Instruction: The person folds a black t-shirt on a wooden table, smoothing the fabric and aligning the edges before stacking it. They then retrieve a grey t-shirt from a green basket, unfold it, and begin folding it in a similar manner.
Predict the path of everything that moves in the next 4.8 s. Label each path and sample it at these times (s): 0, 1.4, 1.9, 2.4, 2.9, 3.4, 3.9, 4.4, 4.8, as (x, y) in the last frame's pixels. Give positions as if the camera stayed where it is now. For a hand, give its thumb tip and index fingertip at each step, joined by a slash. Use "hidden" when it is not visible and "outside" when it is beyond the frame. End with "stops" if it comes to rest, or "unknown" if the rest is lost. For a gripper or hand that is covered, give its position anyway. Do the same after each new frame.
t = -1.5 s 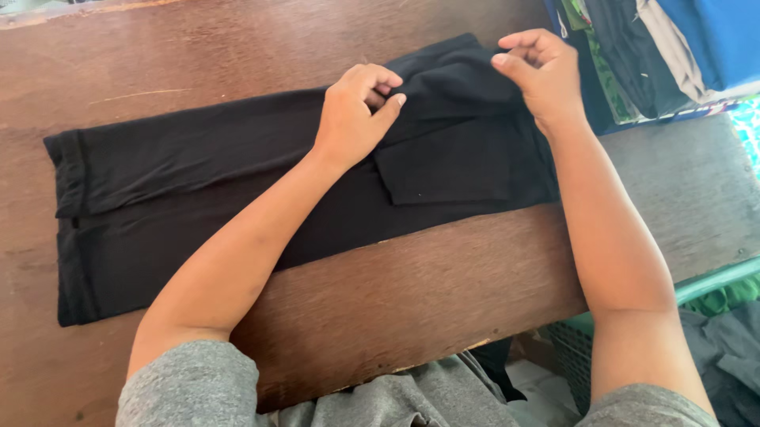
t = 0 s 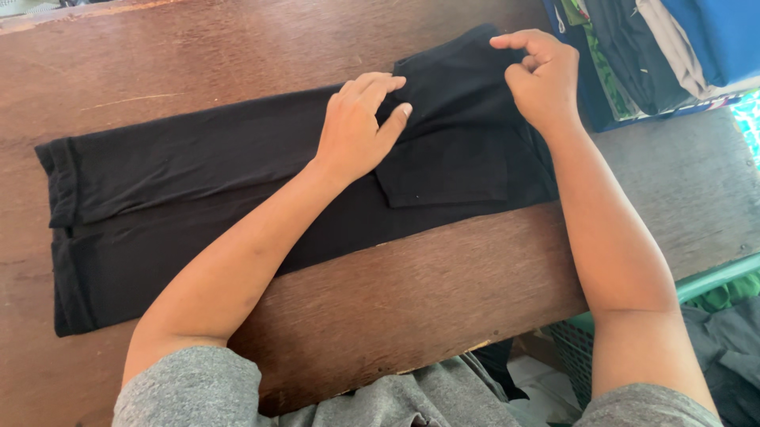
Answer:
black t-shirt: (309, 192) (310, 185) (310, 183) (303, 175) stops
left hand: (403, 111)/(399, 83) (413, 126)/(396, 118) (394, 129)/(394, 119) (402, 139)/(405, 93) (399, 125)/(396, 86) unknown
right hand: (518, 72)/(497, 47) (499, 75)/(512, 57) (498, 68)/(511, 50) (441, 106)/(441, 73) (431, 140)/(440, 72) (429, 144)/(439, 72) (424, 130)/(422, 80) (434, 116)/(432, 72) (432, 122)/(429, 82)

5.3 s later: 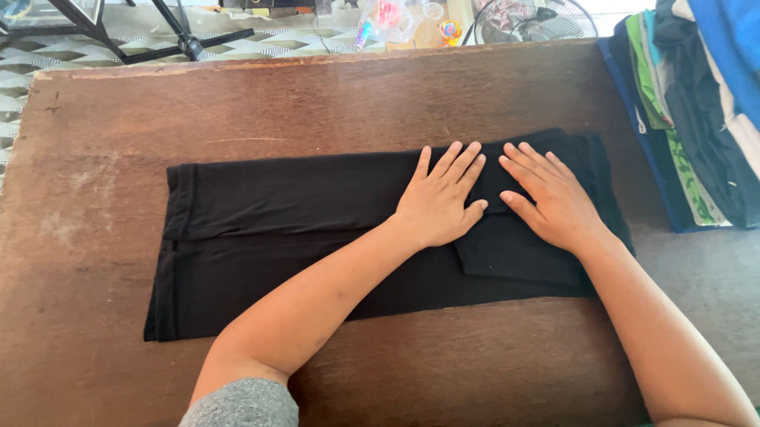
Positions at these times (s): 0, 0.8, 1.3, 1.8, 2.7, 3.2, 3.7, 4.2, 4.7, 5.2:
black t-shirt: (380, 225) (380, 225) (380, 225) (380, 225) (378, 244) (381, 244) (387, 251) (389, 257) (383, 258) (382, 253)
left hand: (483, 206)/(478, 156) (476, 197)/(455, 144) (257, 201)/(226, 157) (227, 229)/(204, 195) (176, 256)/(164, 255) (198, 224)/(180, 189) (177, 212)/(165, 189) (187, 219)/(176, 208) (187, 221)/(162, 194) (187, 215)/(175, 206)
right hand: (505, 196)/(502, 159) (508, 197)/(507, 159) (510, 196)/(507, 161) (492, 194)/(496, 167) (357, 237)/(356, 228) (352, 260)/(335, 223) (329, 320)/(315, 303) (234, 377)/(229, 345) (235, 369)/(226, 345) (233, 362)/(223, 343)

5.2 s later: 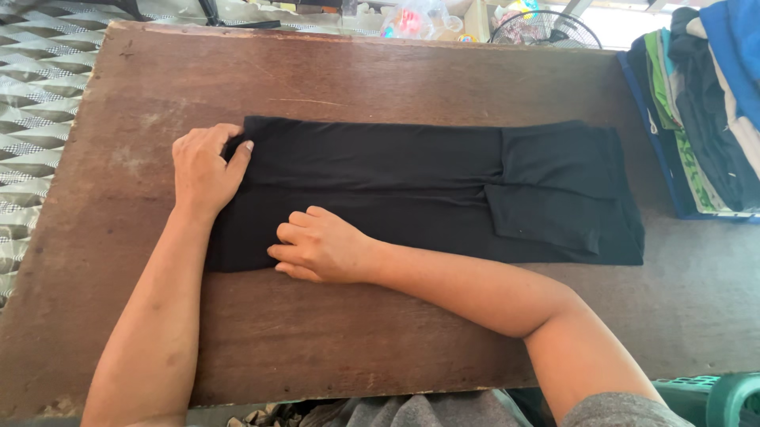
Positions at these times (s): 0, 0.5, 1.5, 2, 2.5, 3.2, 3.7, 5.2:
black t-shirt: (425, 193) (424, 192) (425, 192) (429, 194) (525, 192) (523, 178) (507, 187) (527, 182)
left hand: (248, 145)/(239, 135) (247, 148)/(232, 121) (244, 148)/(233, 119) (246, 140)/(235, 112) (443, 62)/(433, 27) (597, 145)/(607, 129) (586, 127)/(589, 92) (606, 108)/(606, 95)
right hand: (282, 275)/(275, 256) (282, 275)/(275, 258) (282, 279)/(275, 257) (284, 262)/(279, 251) (494, 220)/(491, 206) (606, 234)/(631, 204) (619, 230)/(632, 199) (616, 234)/(615, 211)

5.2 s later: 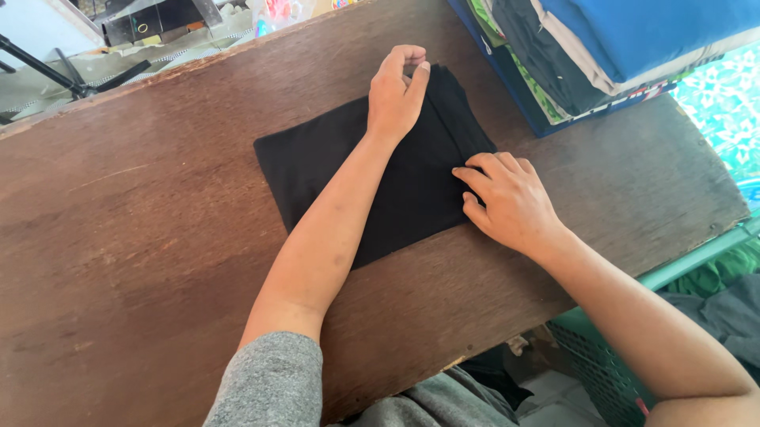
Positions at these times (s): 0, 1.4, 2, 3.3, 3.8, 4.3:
left hand: (423, 65)/(420, 51) (352, 179)/(335, 131) (324, 160)/(313, 133) (273, 135)/(266, 131) stops
right hand: (467, 196)/(458, 174) (367, 133)/(370, 93) (417, 106)/(439, 63) (409, 103)/(429, 55) (309, 271)/(280, 218) (313, 299)/(279, 256)

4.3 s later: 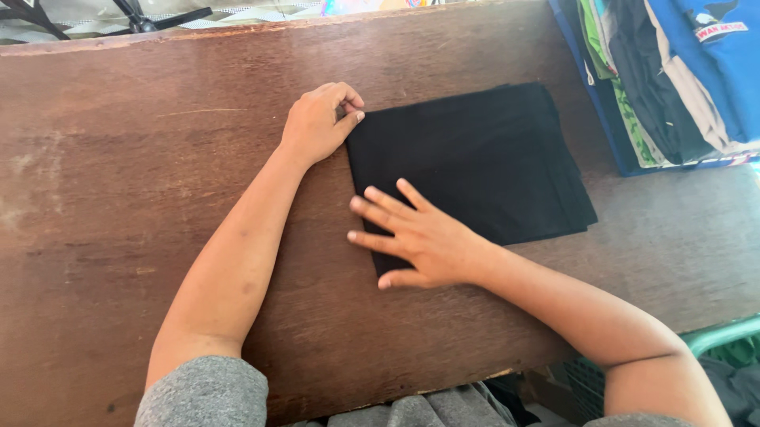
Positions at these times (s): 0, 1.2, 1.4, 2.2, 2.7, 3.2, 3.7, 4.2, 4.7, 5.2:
black t-shirt: (467, 176) (467, 176) (467, 176) (467, 176) (467, 176) (467, 176) (467, 176) (467, 176) (407, 159) (370, 160)
left hand: (358, 115)/(354, 106) (442, 185)/(407, 117) unknown
right hand: (378, 286)/(350, 236) (493, 114)/(506, 78) (497, 115)/(510, 80) (493, 118)/(510, 83) (493, 117)/(510, 83) (462, 147)/(463, 107) (493, 127)/(508, 87) (490, 130)/(507, 90) (477, 140)/(484, 122) (443, 178)/(445, 159)

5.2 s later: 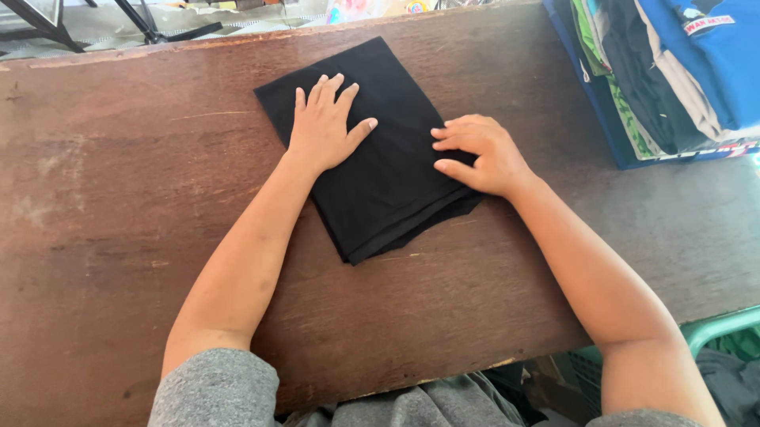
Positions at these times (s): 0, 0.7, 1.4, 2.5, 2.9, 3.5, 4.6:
black t-shirt: (368, 152) (413, 204) (410, 205) stops
left hand: (373, 125)/(353, 86) (418, 170)/(394, 107) (327, 94)/(324, 89) (330, 92)/(324, 83) (323, 99)/(324, 92) (387, 151)/(386, 107) unknown
right hand: (438, 165)/(440, 147) (439, 157)/(449, 106) (462, 105)/(472, 81) (464, 91)/(466, 79) (466, 90)/(468, 82) (418, 145)/(415, 100) (416, 147)/(415, 103)

